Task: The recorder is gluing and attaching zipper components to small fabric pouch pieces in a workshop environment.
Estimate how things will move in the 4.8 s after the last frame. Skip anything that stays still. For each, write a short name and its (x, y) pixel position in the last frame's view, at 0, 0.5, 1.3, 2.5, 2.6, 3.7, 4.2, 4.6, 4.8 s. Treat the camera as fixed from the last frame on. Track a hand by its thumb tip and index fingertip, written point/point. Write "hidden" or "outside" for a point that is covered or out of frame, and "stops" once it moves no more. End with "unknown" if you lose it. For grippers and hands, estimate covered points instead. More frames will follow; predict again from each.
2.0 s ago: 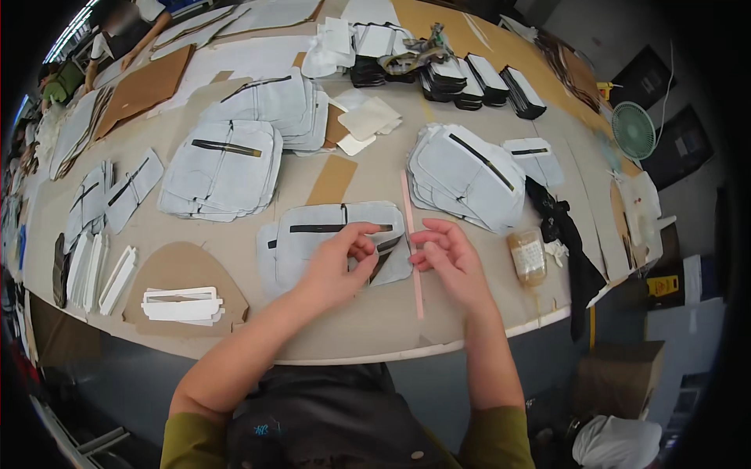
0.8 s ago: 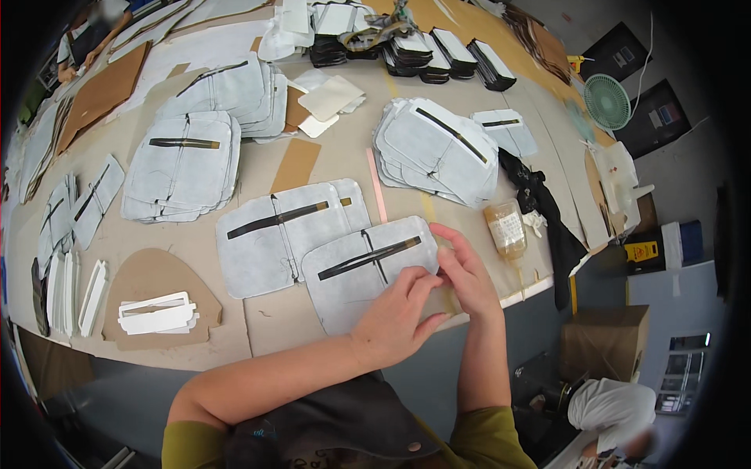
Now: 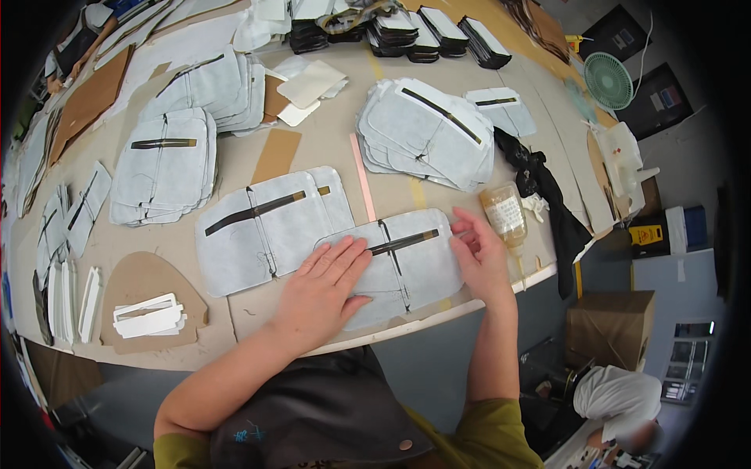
small grey fabric pouch piece with zipper slot: (393, 265) (387, 269) (385, 267) (387, 268) (388, 268) (294, 291) stops
glue squeeze bottle: (505, 216) (505, 216) (505, 216) (505, 216) (505, 216) (470, 82) (64, 260) (62, 282) (63, 282)
left hand: (363, 299)/(367, 255) (359, 300)/(366, 253) (364, 323)/(364, 266) (348, 314)/(339, 261) (346, 312)/(338, 261) (152, 341)/(141, 334) (163, 340)/(153, 329) stops
right hand: (454, 242)/(456, 212) (395, 256)/(394, 229) (392, 254)/(392, 233) (433, 227)/(427, 219) (439, 224)/(433, 216) (511, 89)/(464, 44) (79, 254)/(86, 215) (78, 280)/(79, 239) (81, 279)/(80, 240)

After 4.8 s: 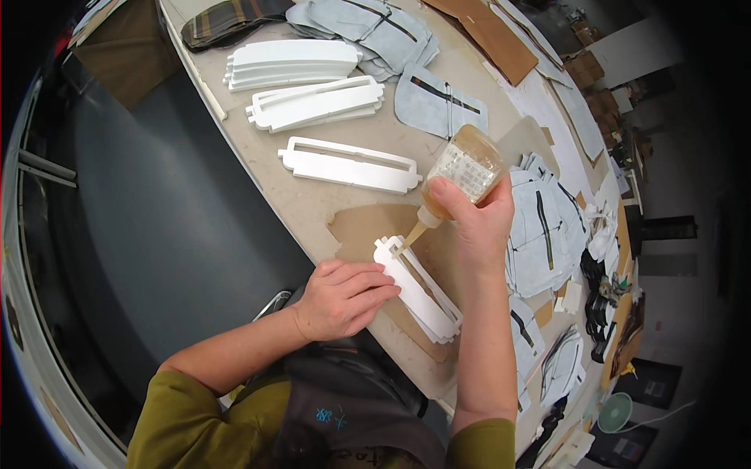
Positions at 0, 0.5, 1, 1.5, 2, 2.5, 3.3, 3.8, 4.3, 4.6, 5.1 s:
glue squeeze bottle: (462, 174) (465, 178) (484, 204) (498, 239) (583, 278) (500, 228) (499, 208) (505, 215) (527, 250) (541, 280) (530, 307)
left hand: (374, 298)/(396, 290) (371, 299)/(393, 292) (367, 297)/(392, 285) (368, 284)/(389, 266) (364, 281)/(380, 268) (377, 282)/(383, 272) (373, 278)/(384, 270) (371, 275)/(383, 269) (366, 272)/(377, 266) (366, 271)/(376, 264) (362, 271)/(372, 260)
right hand: (436, 177)/(467, 156) (442, 181)/(469, 160) (459, 212)/(479, 187) (473, 248)/(494, 217) (591, 288)/(562, 247) (454, 239)/(491, 199) (456, 218)/(482, 196) (467, 224)/(493, 201) (492, 257)/(515, 233) (512, 283)/(532, 263) (533, 307)/(525, 286)

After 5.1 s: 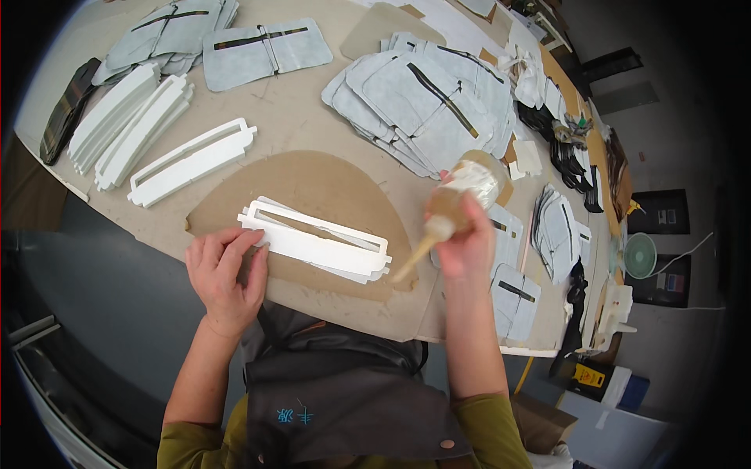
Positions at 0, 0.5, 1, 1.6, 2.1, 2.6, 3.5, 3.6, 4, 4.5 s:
glue squeeze bottle: (468, 191) (462, 173) (365, 111) (268, 133) (297, 142) (352, 157) (568, 289) (559, 292) (564, 300) (564, 300)
left hand: (259, 250)/(256, 235) (257, 249)/(253, 234) (240, 243)/(243, 221) (248, 243)/(249, 216) (242, 241)/(245, 218) (238, 240)/(241, 214) (343, 278)/(353, 264) (342, 271)/(351, 260) (341, 265)/(344, 258) (343, 264)/(347, 259)
right hand: (474, 190)/(457, 170) (433, 191)/(450, 161) (359, 133)/(372, 93) (264, 168)/(289, 119) (287, 179)/(309, 130) (335, 194)/(349, 147) (555, 297)/(566, 285) (548, 299)/(565, 287) (510, 286)/(519, 265) (365, 307)/(360, 282)

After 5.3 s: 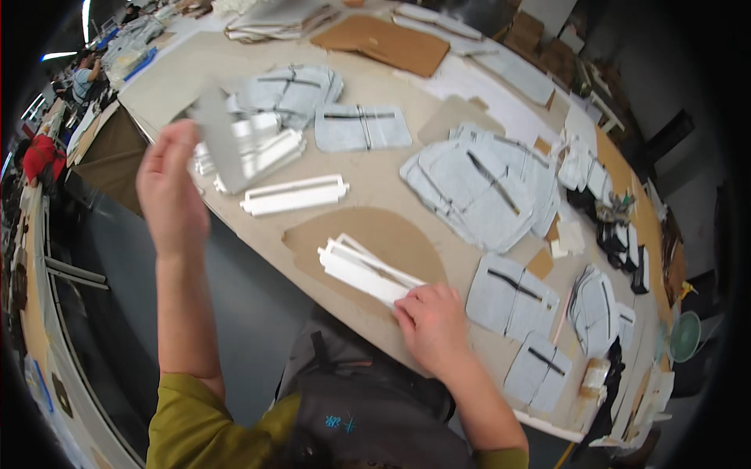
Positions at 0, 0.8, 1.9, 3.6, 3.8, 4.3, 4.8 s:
white slotted zipper frame: (218, 138) (523, 353) (552, 371) (527, 359) stops
left hand: (191, 134)/(202, 130) (532, 343)/(554, 316) (525, 343)/(517, 341) (508, 342)/(498, 341) (508, 342)/(498, 341) (510, 341)/(501, 337) (507, 352)/(527, 342)
right hand: (399, 317)/(400, 307) (545, 354)/(553, 346) (577, 384)/(581, 373) (549, 368)/(553, 371) stops

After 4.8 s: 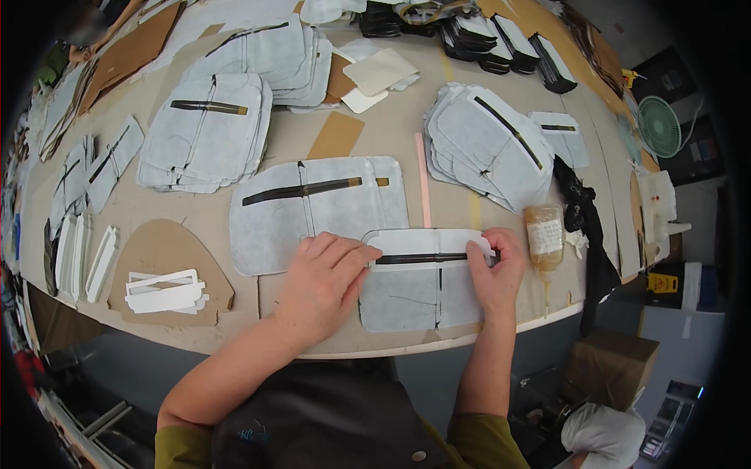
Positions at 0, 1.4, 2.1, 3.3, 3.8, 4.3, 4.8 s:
left hand: (361, 271)/(373, 248) (429, 267)/(451, 245) (427, 269)/(448, 247) (419, 269)/(445, 245) (419, 270)/(444, 243) (408, 288)/(435, 259) (409, 311)/(432, 279)
right hand: (471, 246)/(482, 248) (466, 246)/(475, 247) (480, 244)/(485, 245) (480, 255)/(491, 240) (479, 253)/(486, 237) (474, 264)/(485, 238) (468, 268)/(483, 237)

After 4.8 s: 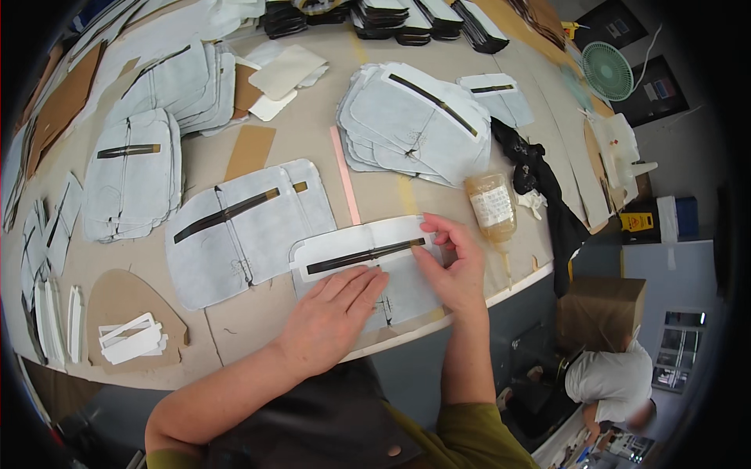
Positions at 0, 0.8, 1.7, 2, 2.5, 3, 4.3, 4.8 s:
left hand: (362, 311)/(378, 275) (355, 298)/(362, 262) (301, 298)/(306, 278) (307, 300)/(308, 284) (310, 302)/(311, 287) (309, 301)/(311, 287) (326, 284)/(330, 260) (319, 273)/(332, 248)
right hand: (418, 253)/(426, 219) (390, 238)/(387, 221) (375, 244)/(370, 226) (335, 250)/(327, 242) (333, 243)/(326, 239) (331, 257)/(320, 249) (356, 257)/(336, 237) (383, 236)/(380, 216)

